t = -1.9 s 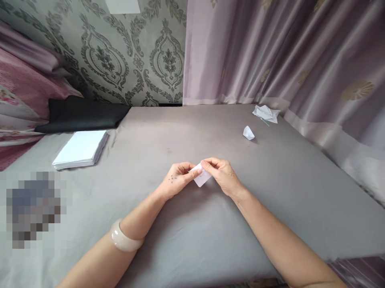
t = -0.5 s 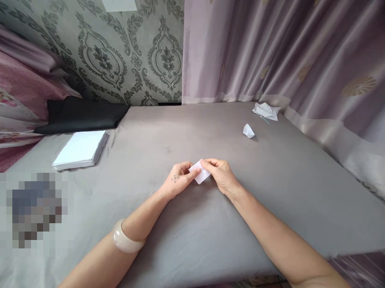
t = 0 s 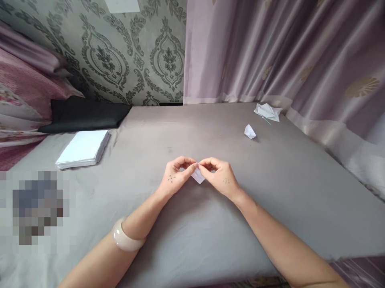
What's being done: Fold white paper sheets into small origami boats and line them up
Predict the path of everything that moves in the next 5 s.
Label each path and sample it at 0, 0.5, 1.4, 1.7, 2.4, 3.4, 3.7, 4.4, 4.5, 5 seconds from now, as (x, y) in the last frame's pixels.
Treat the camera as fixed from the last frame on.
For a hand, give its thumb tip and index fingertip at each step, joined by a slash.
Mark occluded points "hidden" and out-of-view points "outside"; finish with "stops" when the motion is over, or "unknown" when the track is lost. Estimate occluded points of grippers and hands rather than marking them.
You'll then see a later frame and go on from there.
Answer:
folded white origami paper: (199, 174) (197, 178) (196, 166) (197, 168) (199, 165) (202, 169) (199, 170) stops
left hand: (198, 165)/(197, 166) (195, 166)/(194, 169) (199, 166)/(195, 166) (197, 162)/(193, 156) (196, 161)/(197, 161) (202, 167)/(199, 175) (200, 165)/(198, 172) (193, 166)/(193, 168) (193, 166)/(193, 168) (194, 169)/(196, 171)
right hand: (200, 167)/(198, 168) (198, 168)/(198, 170) (197, 167)/(196, 167) (198, 166)/(198, 162) (205, 158)/(201, 160) (203, 159)/(199, 164) (200, 162)/(196, 165) (200, 166)/(198, 168) (200, 166)/(198, 169) (202, 169)/(196, 171)

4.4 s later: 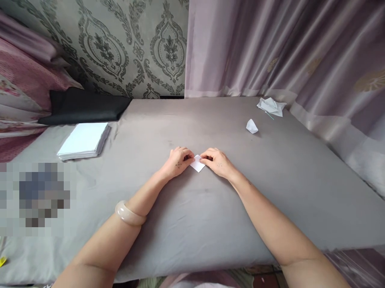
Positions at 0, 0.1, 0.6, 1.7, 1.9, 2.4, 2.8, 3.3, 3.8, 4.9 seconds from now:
left hand: (194, 159)/(194, 161) (193, 159)/(194, 161) (195, 162)/(197, 165) (191, 169)/(194, 171) (191, 175)/(194, 174) (186, 168)/(194, 170) (192, 162)/(193, 160) (195, 160)/(194, 163) (195, 158)/(195, 162) (192, 159)/(195, 160)
right hand: (201, 159)/(199, 162) (201, 160)/(199, 162) (203, 162)/(197, 164) (206, 165)/(199, 168) (209, 166)/(198, 165) (202, 162)/(198, 163) (200, 159)/(197, 160) (198, 159)/(198, 155) (200, 159)/(199, 156) (202, 160)/(195, 161)

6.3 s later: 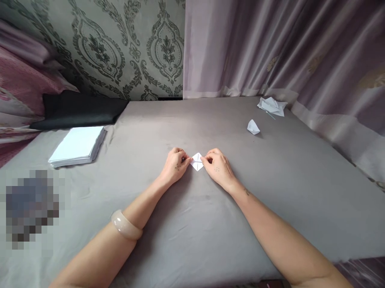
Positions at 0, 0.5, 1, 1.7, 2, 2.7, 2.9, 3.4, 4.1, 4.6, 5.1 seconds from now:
folded white origami paper: (197, 162) (197, 161) (198, 163) (198, 161) (197, 161) (196, 167) stops
left hand: (190, 158)/(189, 162) (190, 158)/(188, 163) (191, 161)/(196, 163) (195, 167)/(194, 166) (196, 167)/(195, 165) (194, 162)/(193, 166) (192, 163)/(193, 166) (191, 166)/(194, 168) (189, 167)/(192, 170) (184, 174)/(192, 171) (181, 178)/(191, 162)
right hand: (203, 158)/(204, 165) (202, 157)/(205, 164) (202, 158)/(199, 159) (209, 168)/(201, 166) (204, 167)/(199, 164) (200, 163)/(199, 167) (201, 164)/(199, 166) (201, 167)/(196, 169) (201, 169)/(199, 172) (207, 171)/(195, 167) (203, 176)/(190, 167)

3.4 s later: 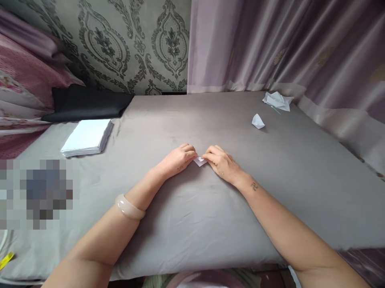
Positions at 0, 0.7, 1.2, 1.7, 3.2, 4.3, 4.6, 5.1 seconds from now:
folded white origami paper: (200, 161) (199, 161) (200, 161) (202, 159) (203, 163) (206, 156) stops
left hand: (197, 157)/(199, 160) (195, 159)/(197, 162) (189, 165)/(197, 163) (187, 168)/(196, 154) (202, 163)/(202, 160) (206, 162)/(205, 155) stops
right hand: (206, 159)/(201, 161) (206, 161)/(204, 164) (212, 162)/(200, 159) (208, 167)/(195, 159) (204, 165)/(207, 164) (209, 154)/(207, 154) (208, 156)/(204, 150) (206, 159)/(207, 156)

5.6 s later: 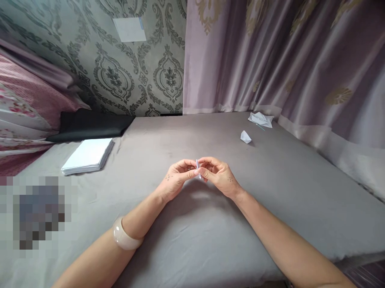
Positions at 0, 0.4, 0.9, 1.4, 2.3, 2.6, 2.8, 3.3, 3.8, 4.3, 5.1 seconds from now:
left hand: (199, 171)/(199, 167) (200, 173)/(202, 166) (201, 174)/(204, 167) (202, 173)/(202, 170) (199, 176)/(197, 177) (200, 173)/(197, 174) (198, 171)/(199, 168) (198, 167)/(196, 159) (195, 164)/(196, 170) (198, 166)/(198, 170) (198, 169)/(194, 168)
right hand: (199, 171)/(197, 165) (200, 172)/(202, 165) (202, 170)/(206, 168) (202, 167)/(204, 171) (203, 171)/(200, 175) (201, 171)/(199, 172) (202, 168)/(201, 168) (202, 167)/(204, 165) (198, 167)/(194, 172) (197, 168)/(195, 172) (198, 173)/(199, 168)

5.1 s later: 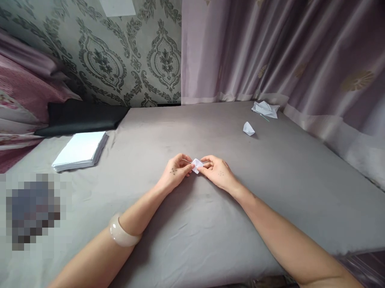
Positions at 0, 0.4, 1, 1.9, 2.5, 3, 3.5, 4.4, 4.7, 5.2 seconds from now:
left hand: (198, 164)/(194, 163) (194, 164)/(194, 163) (192, 166)/(195, 169) (194, 169)/(194, 169) (197, 166)/(196, 172) (190, 172)/(195, 174) (191, 172)/(193, 172) (193, 165)/(191, 170) stops
right hand: (198, 168)/(199, 163) (199, 165)/(199, 164) (201, 165)/(198, 169) (200, 172)/(195, 168) (198, 168)/(200, 168) (204, 172)/(195, 170) (200, 173)/(197, 173) (199, 165)/(200, 171) (199, 165)/(200, 171) (198, 164)/(203, 172)

